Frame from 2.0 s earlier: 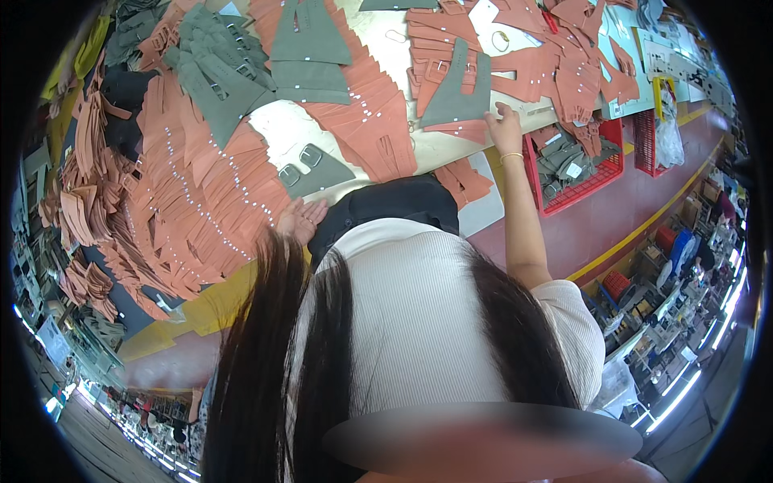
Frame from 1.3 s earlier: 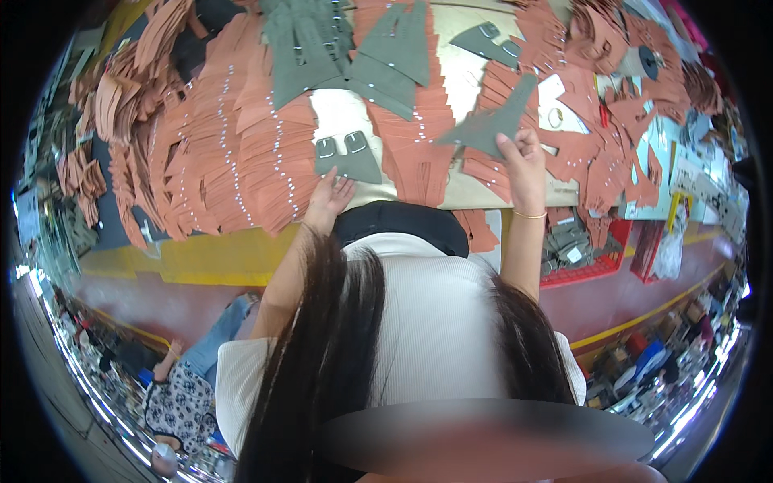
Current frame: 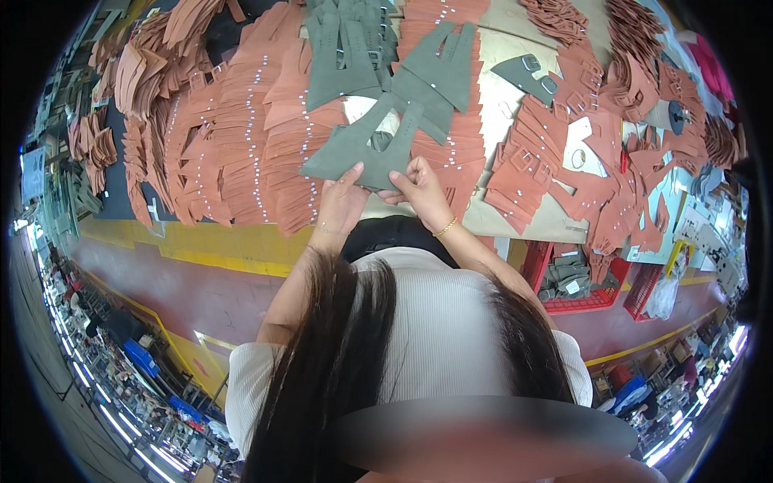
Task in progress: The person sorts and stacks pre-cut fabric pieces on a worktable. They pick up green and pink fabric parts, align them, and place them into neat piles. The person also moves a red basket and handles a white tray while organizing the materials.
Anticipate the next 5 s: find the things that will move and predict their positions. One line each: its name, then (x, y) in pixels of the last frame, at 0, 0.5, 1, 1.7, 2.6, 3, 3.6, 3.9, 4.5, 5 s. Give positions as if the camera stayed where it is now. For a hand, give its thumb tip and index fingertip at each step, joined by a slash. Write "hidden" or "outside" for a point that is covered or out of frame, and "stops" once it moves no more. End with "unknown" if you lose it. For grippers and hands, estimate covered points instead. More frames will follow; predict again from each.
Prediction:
green two-strap fabric piece: (360, 153) (348, 152) (354, 152) (326, 207) (325, 149) (344, 165) (392, 169) (380, 169) hidden hidden
green fabric piece with two buckles: (380, 141) (380, 141) (380, 141) (362, 175) hidden hidden hidden hidden hidden hidden
green fabric piece with two buckles: (525, 76) (525, 76) (525, 76) (493, 79) hidden hidden hidden hidden hidden hidden
green two-strap fabric piece: (429, 121) (429, 121) (429, 121) (429, 121) (429, 121) (420, 111) (352, 167) (337, 179) (346, 79) (344, 84)
left hand: (360, 168)/(358, 146) (336, 159)/(339, 143) (335, 165)/(339, 143) (350, 166)/(359, 162) (320, 164)/(313, 147) (330, 170)/(311, 157) (337, 188)/(345, 173) (334, 183)/(335, 170) (340, 86)/(349, 88) (351, 110)/(368, 120)
right hand: (392, 171)/(405, 173) (468, 131)/(465, 136) (528, 98)/(518, 94) (484, 94)/(483, 91) (437, 150)/(439, 152) (444, 126)/(437, 132) (373, 208)/(375, 219) (365, 218)/(374, 226) (449, 153)/(448, 161) (461, 88)/(474, 84)

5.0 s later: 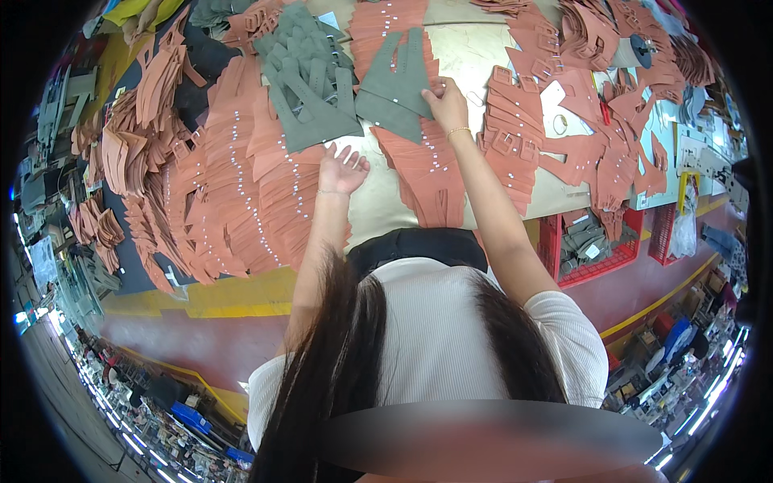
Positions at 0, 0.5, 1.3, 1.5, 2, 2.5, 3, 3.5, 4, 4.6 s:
small stack of green strap pieces: (395, 91) (394, 94) (407, 137) (397, 195) (406, 294) (429, 343) (510, 346) (503, 325) (525, 299) (528, 297)
left hand: (330, 142)/(349, 146) (351, 109)/(362, 114) (345, 135)/(356, 127) (352, 187)/(363, 180) (378, 282)/(388, 273) (405, 325)/(411, 315) (499, 325)/(498, 322) (494, 313)/(492, 307) (517, 285)/(513, 279) (519, 290)/(514, 284)
right hand: (426, 91)/(438, 83) (413, 112)/(415, 109) (422, 151)/(418, 140) (419, 208)/(415, 192) (414, 287)/(417, 273) (428, 348)/(416, 328) (510, 346)/(506, 338) (488, 375)/(484, 374) (575, 305)/(574, 300) (588, 290)/(586, 290)

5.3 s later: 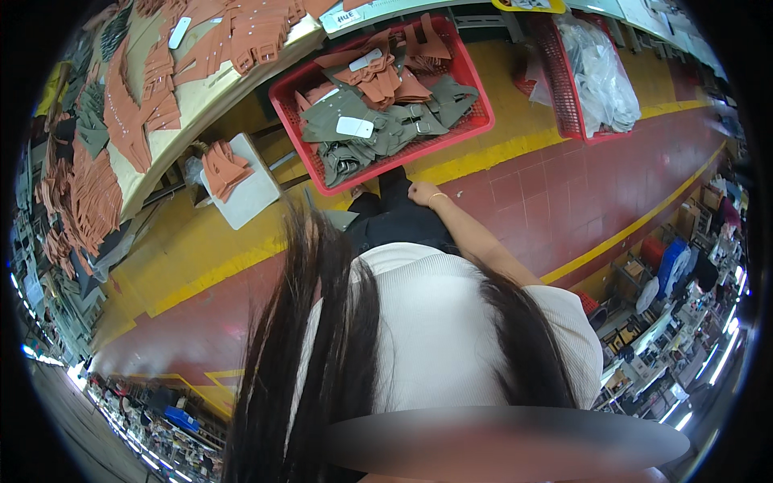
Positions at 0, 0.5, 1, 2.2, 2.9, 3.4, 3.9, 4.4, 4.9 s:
small stack of green strap pieces: (338, 220) (315, 230) (327, 247) hidden hidden (382, 166) (294, 149) (315, 154) (320, 147)
rubber-banded bundle of green pieces: (452, 100) (452, 100) (452, 100) (452, 100) (449, 94) (433, 78) (379, 131) (461, 107) (461, 115)
left hand: (325, 224)/(323, 219) (316, 233)/(312, 227) (328, 252)/(325, 245) (381, 292)/(373, 291) (376, 265)/(369, 267) (358, 153)/(369, 150) (295, 145)/(321, 143) (258, 160)/(286, 162) (268, 154)/(293, 155)
right hand: (409, 189)/(410, 187) (428, 160)/(431, 158) (438, 169)/(441, 168) (456, 102)/(450, 94) (470, 120)/(469, 120) (478, 92)/(474, 78) (442, 119)/(436, 100) (525, 102)/(529, 87) (520, 106)/(523, 92)

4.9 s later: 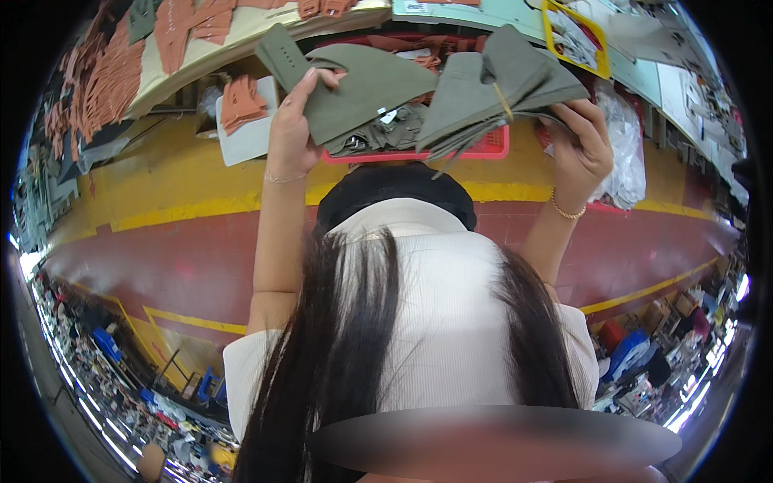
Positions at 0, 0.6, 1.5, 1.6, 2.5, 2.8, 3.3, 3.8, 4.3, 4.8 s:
small stack of green strap pieces: (356, 87) (370, 70) (458, 147) (461, 155) (440, 180) (448, 167) (445, 154) (400, 128) (414, 121) (465, 139)
rubber-banded bundle of green pieces: (498, 94) (500, 110) (422, 116) (412, 120) (393, 99) (398, 92) (405, 89) (507, 61) (539, 58) (420, 100)
left hand: (308, 73)/(330, 84) (343, 67)/(366, 81) (382, 110)/(415, 100) (376, 111)/(415, 99) (371, 74)/(420, 71) (387, 69)/(436, 73) (371, 73)/(412, 74) (356, 92)/(391, 83) (349, 85)/(379, 92) (359, 61)/(409, 74)
right hand: (547, 117)/(554, 103) (543, 123)/(559, 110) (462, 100)/(498, 58) (463, 109)/(510, 69) (463, 51)/(455, 28) (491, 36)/(478, 20) (502, 40)/(485, 30) (618, 39)/(598, 21) (671, 61)/(645, 35) (450, 37)/(443, 23)

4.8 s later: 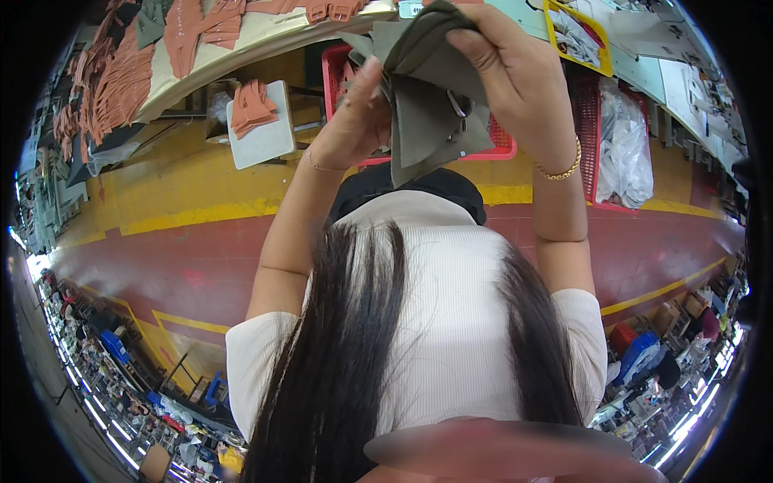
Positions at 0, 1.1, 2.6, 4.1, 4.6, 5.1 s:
small stack of green strap pieces: (473, 133) (487, 135) hidden (462, 150) stops
rubber-banded bundle of green pieces: (429, 91) (422, 87) (422, 88) (405, 91) (407, 93) (409, 82)
left hand: (369, 58)/(417, 72) (369, 93)/(418, 87) (370, 105)/(425, 83) (367, 55)/(405, 53) (368, 55)/(408, 53) (364, 51)/(416, 49)
right hand: (454, 31)/(448, 18) (459, 14)/(434, 26) (439, 127)/(429, 104) (414, 53)/(403, 37) (419, 73)/(412, 39) (433, 56)/(416, 29)

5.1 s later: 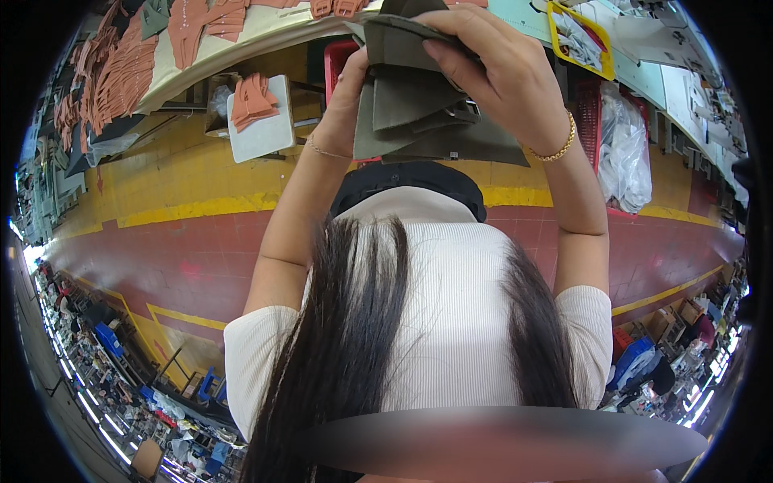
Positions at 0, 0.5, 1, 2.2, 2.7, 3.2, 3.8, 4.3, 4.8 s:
small stack of green strap pieces: (459, 145) (437, 144) (450, 153) (459, 158) (466, 139) (455, 148) (441, 133) (388, 89) (275, 214)
rubber-banded bundle of green pieces: (413, 72) (409, 64) (401, 72) (406, 77) (411, 74) (404, 73) (405, 54) (437, 2) (223, 173)
left hand: (369, 42)/(421, 43) (358, 30)/(415, 35) (362, 35)/(411, 41) (345, 54)/(399, 49) (356, 59)/(411, 60) (360, 40)/(412, 36) (352, 39)/(400, 34) (344, 66)/(385, 55) (251, 193)/(264, 195)
right hand: (439, 47)/(422, 19) (431, 86)/(419, 29) (446, 34)/(432, 6) (456, 78)/(428, 9) (447, 164)/(431, 63) (465, 53)/(433, 23) (490, 21)/outside (483, 29)/(484, 14) (243, 218)/(224, 219)

